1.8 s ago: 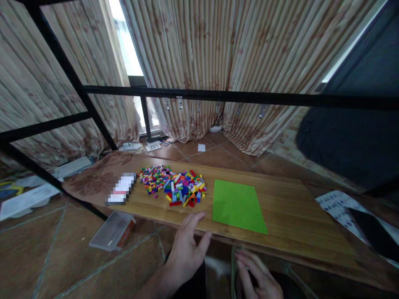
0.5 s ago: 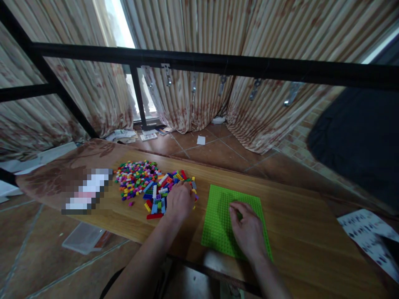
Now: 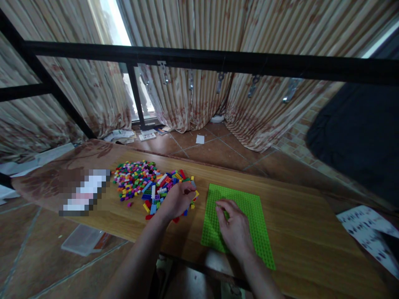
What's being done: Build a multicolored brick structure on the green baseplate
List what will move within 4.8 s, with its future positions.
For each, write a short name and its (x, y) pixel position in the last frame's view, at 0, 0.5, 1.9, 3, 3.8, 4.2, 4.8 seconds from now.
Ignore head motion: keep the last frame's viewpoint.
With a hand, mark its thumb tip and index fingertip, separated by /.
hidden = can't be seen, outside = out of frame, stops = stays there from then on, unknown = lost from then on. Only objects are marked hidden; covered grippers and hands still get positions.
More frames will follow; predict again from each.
light gray brick: hidden hidden hidden (222, 200) (176, 181) (156, 172) (170, 176)
left hand: (195, 193)/(197, 196) (187, 196)/(193, 198) (171, 170)/(171, 171) (222, 194)/(224, 200) (171, 170)/(172, 170) (160, 176)/(160, 168) (177, 181)/(176, 176)
right hand: (219, 207)/(214, 205) (206, 220)/(202, 212) (196, 189)/(189, 181) (220, 205)/(220, 195) (192, 200)/(190, 197) (168, 200)/(173, 197) (198, 189)/(199, 189)

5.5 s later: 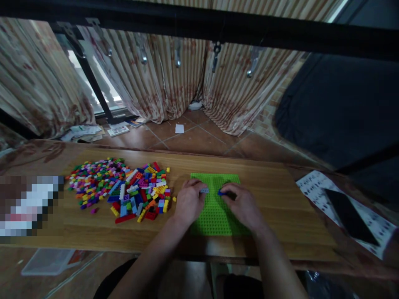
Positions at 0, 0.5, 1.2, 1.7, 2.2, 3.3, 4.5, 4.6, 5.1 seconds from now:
light gray brick: (204, 190) (205, 189) (206, 189) (206, 189) (207, 191) (207, 192) (210, 190) stops
dark blue brick: (221, 193) (215, 190) (212, 188) (212, 189) (212, 191) (212, 192) (217, 191) stops
right hand: (224, 195)/(220, 193) (218, 192)/(212, 190) (215, 189)/(210, 189) (215, 189)/(211, 189) (215, 190)/(211, 190) (216, 192)/(212, 192) (221, 193)/(216, 190) stops

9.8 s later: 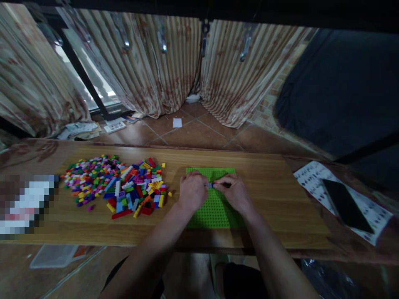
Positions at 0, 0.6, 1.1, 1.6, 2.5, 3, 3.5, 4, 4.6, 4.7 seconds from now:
left hand: (205, 186)/(208, 187) (206, 187)/(209, 186) (207, 184)/(209, 185) (206, 183)/(208, 185) (206, 186)/(208, 184) (206, 187)/(209, 185) (205, 186)/(208, 184) (201, 183)/(204, 176) (203, 182)/(201, 180) (203, 182)/(202, 182)
right hand: (214, 184)/(214, 184) (218, 180)/(216, 182) (216, 183)/(215, 182) (216, 182)/(217, 182) (226, 175)/(221, 177) (212, 179)/(218, 173) (211, 181)/(215, 173) stops

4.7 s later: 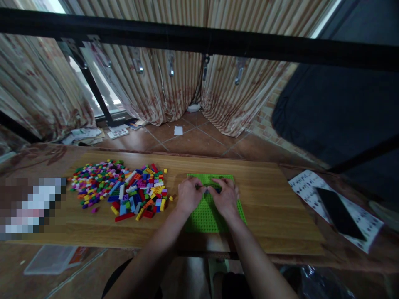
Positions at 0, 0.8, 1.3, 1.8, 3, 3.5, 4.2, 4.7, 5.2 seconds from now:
yellow brick: (163, 204) (163, 204) (163, 204) (163, 204) (178, 201) (203, 200) (204, 197) (200, 198) (200, 203)
left hand: (204, 187)/(203, 187) (198, 186)/(201, 181) (192, 183)/(196, 178) (154, 168)/(156, 164) (166, 177)/(168, 174) (189, 192)/(196, 193) (196, 197)/(202, 199) (201, 201)/(206, 200) (198, 198)/(206, 190)
right hand: (212, 185)/(214, 179) (217, 193)/(211, 184) (216, 191)/(211, 183) (203, 188)/(198, 186) (177, 207)/(173, 197) (201, 202)/(195, 194) (205, 200)/(206, 196) (202, 203)/(198, 198) (202, 207)/(196, 196)

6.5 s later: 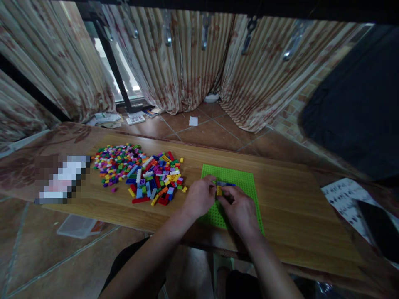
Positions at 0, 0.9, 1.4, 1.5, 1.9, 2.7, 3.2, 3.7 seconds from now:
left hand: (213, 188)/(218, 180) (215, 188)/(216, 183) (214, 187)/(217, 187) (215, 187)/(217, 187) (211, 185)/(217, 188) (202, 174)/(207, 170) (143, 151)/(147, 150) (116, 150)/(116, 147)
right hand: (221, 195)/(219, 189) (222, 193)/(217, 192) (221, 193)/(216, 192) (222, 192)/(218, 190) (255, 183)/(249, 181) (236, 182)/(232, 180) (184, 199)/(178, 197) (154, 211)/(148, 209)

